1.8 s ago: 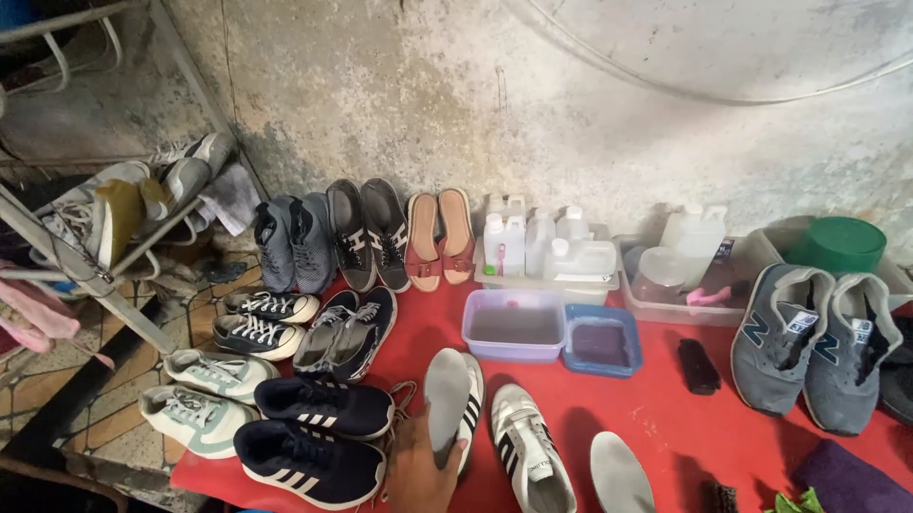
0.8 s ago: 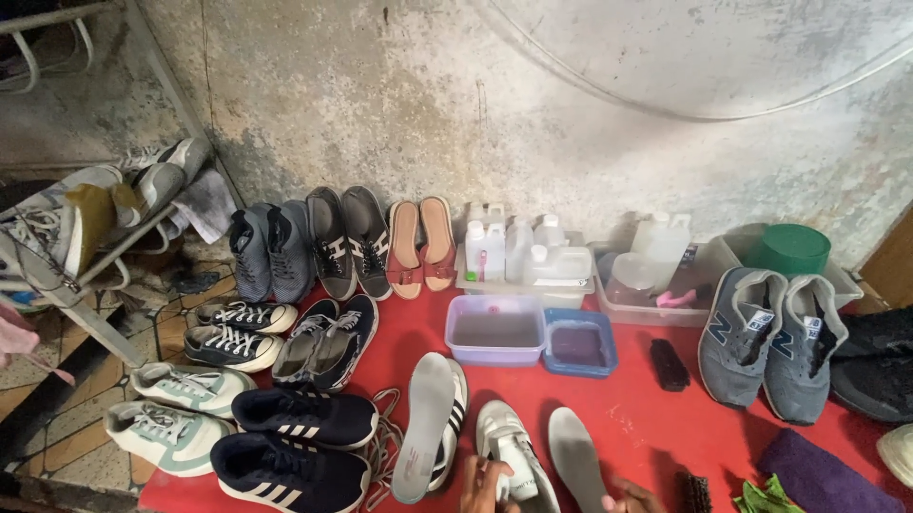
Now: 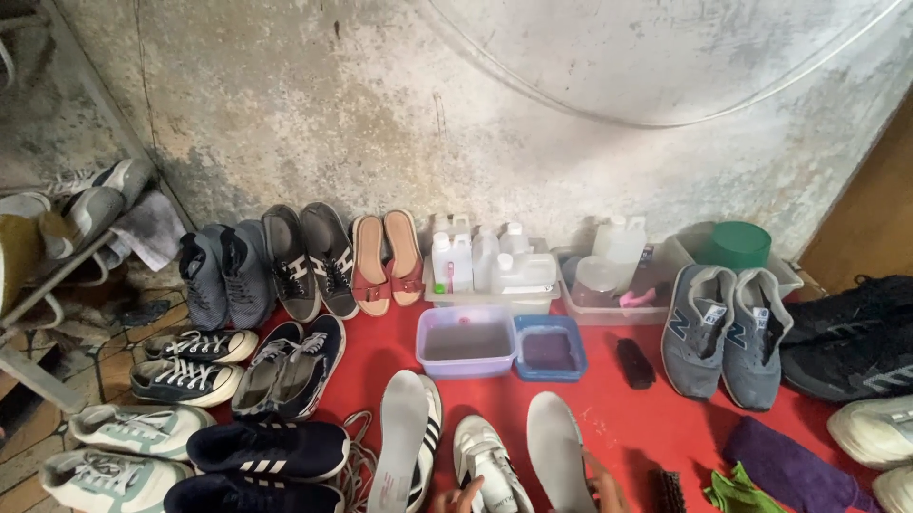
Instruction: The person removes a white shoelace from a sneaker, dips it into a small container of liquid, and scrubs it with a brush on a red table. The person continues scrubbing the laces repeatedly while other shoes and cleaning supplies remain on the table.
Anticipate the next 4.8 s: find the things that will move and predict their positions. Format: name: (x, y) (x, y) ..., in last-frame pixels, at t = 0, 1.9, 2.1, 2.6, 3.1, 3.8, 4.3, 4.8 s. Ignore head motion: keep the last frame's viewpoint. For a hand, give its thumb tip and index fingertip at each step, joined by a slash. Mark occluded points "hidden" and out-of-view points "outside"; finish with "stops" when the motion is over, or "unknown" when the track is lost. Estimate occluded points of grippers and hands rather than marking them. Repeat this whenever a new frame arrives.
grey insole: (558, 453) (561, 464) (526, 449) (541, 456) (542, 456) (567, 487) (529, 494) (500, 499)
right hand: (590, 481)/(580, 444) outside/(565, 497) (517, 499)/(536, 480) (528, 504)/(543, 484) (517, 495)/(542, 482) outside/(573, 495) unknown

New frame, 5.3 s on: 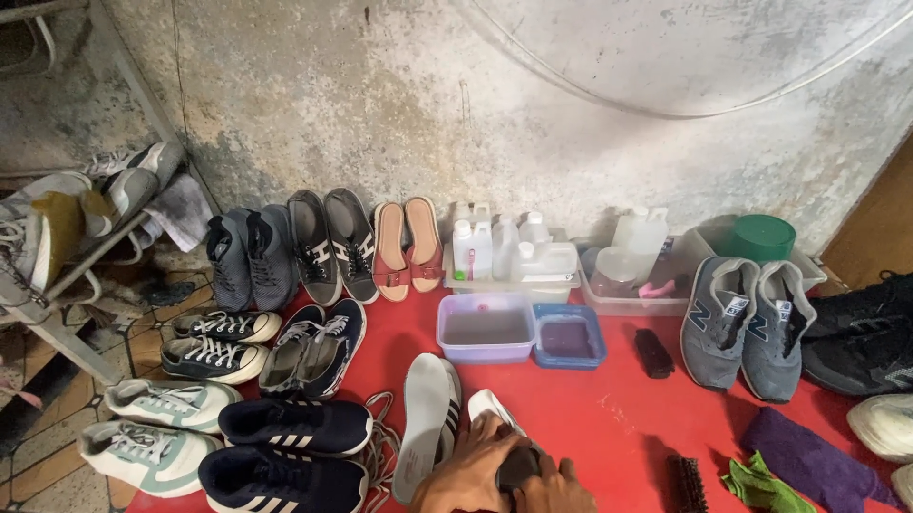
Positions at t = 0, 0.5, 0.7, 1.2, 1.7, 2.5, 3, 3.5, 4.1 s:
white sneaker with black stripes: (506, 445) (501, 442) (502, 446) (503, 446) (500, 442) (499, 443) (511, 456) (501, 451) (487, 429)
grey insole: (519, 469) hidden hidden hidden hidden hidden (580, 452) (550, 438) (514, 422)
left hand: (505, 502)/(525, 446) (509, 502)/(531, 448) (521, 509)/(532, 449) (497, 492)/(502, 426) (499, 494)/(503, 430) (497, 487)/(499, 431) (505, 471)/(487, 433) (493, 489)/(494, 476) (495, 477)/(494, 445)
right hand: (515, 500)/(530, 470) (519, 476)/(525, 452) (525, 493)/(533, 475) (528, 505)/(521, 473) (515, 490)/(520, 478) (512, 483)/(522, 480) (616, 492)/(597, 456) unknown

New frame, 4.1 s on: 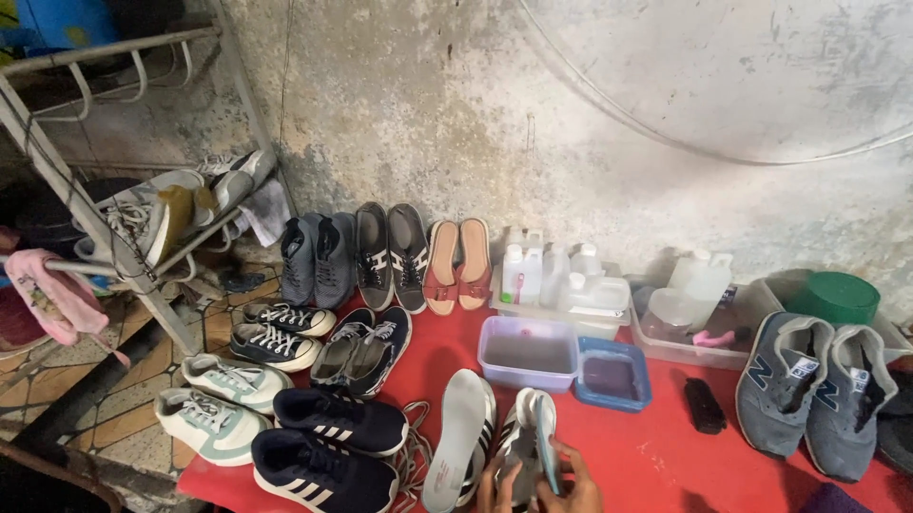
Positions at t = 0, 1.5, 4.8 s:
white sneaker with black stripes: (519, 446) (529, 446) (563, 484)
grey insole: (546, 445) (574, 421) (560, 474)
white shoelace: (412, 453) (412, 453) (649, 335)
left hand: (522, 495)/(525, 463) (525, 479)/(530, 466) (643, 246)/(635, 231)
right hand: (540, 479)/(553, 441) (552, 435)/(577, 422) outside

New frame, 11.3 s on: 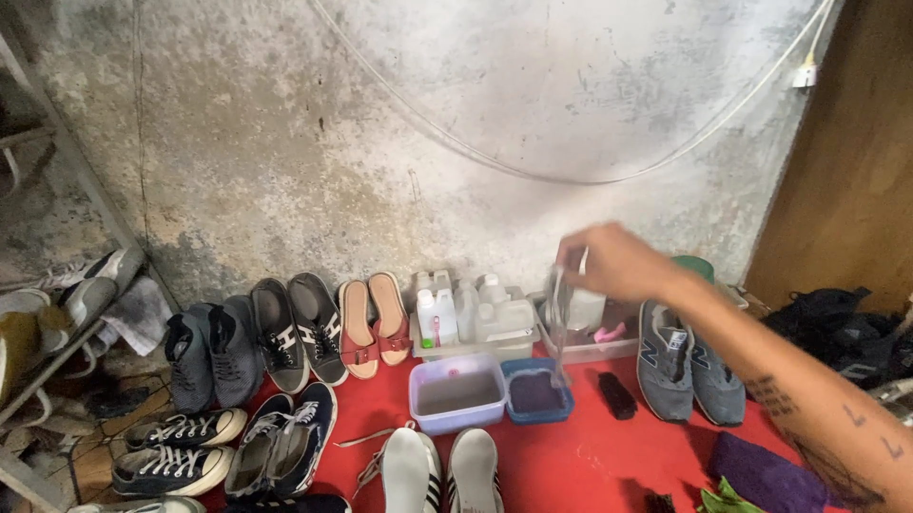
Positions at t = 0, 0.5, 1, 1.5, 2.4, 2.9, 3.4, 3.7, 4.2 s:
white shoelace: (558, 328) (588, 500) (589, 497) outside (600, 498) outside outside (568, 511) outside
right hand: (561, 281)/(558, 282) (587, 448)/(586, 451) (598, 409)/(588, 406) (616, 446)/(614, 454) (632, 461)/(622, 455) (616, 490)/(620, 493) outside/(569, 512) outside/(572, 511) outside

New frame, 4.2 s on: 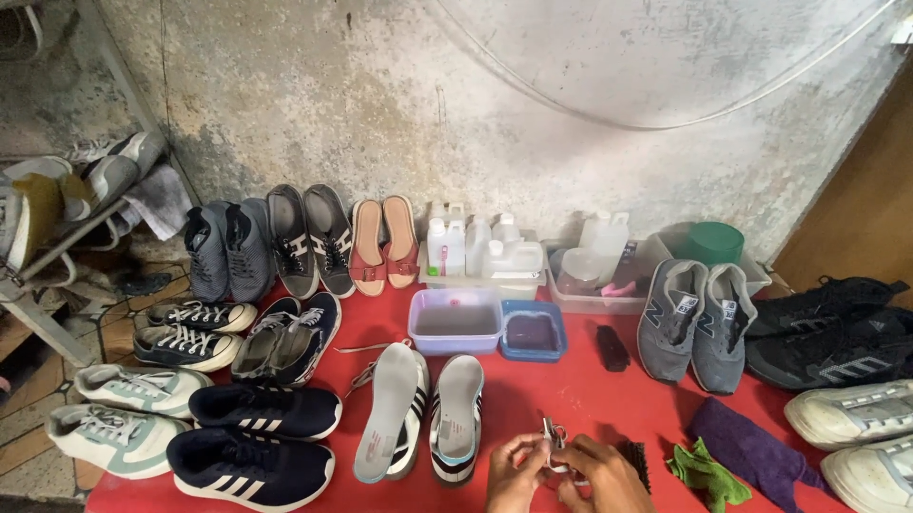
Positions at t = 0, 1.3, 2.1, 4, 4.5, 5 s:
white shoelace: (552, 445) (561, 426) (571, 341) hidden hidden (540, 442)
black scrubbing brush: (612, 348) (612, 348) (612, 348) (608, 423) (595, 404) (541, 424)
left hand: (546, 442)/(548, 440) (558, 365)/(559, 369) (469, 378)/(465, 366) unknown
right hand: (568, 482)/(551, 459) (576, 400)/(568, 397) (608, 315)/(591, 321) (599, 450)/(628, 442) (589, 422)/(589, 393) (539, 452)/(529, 424)

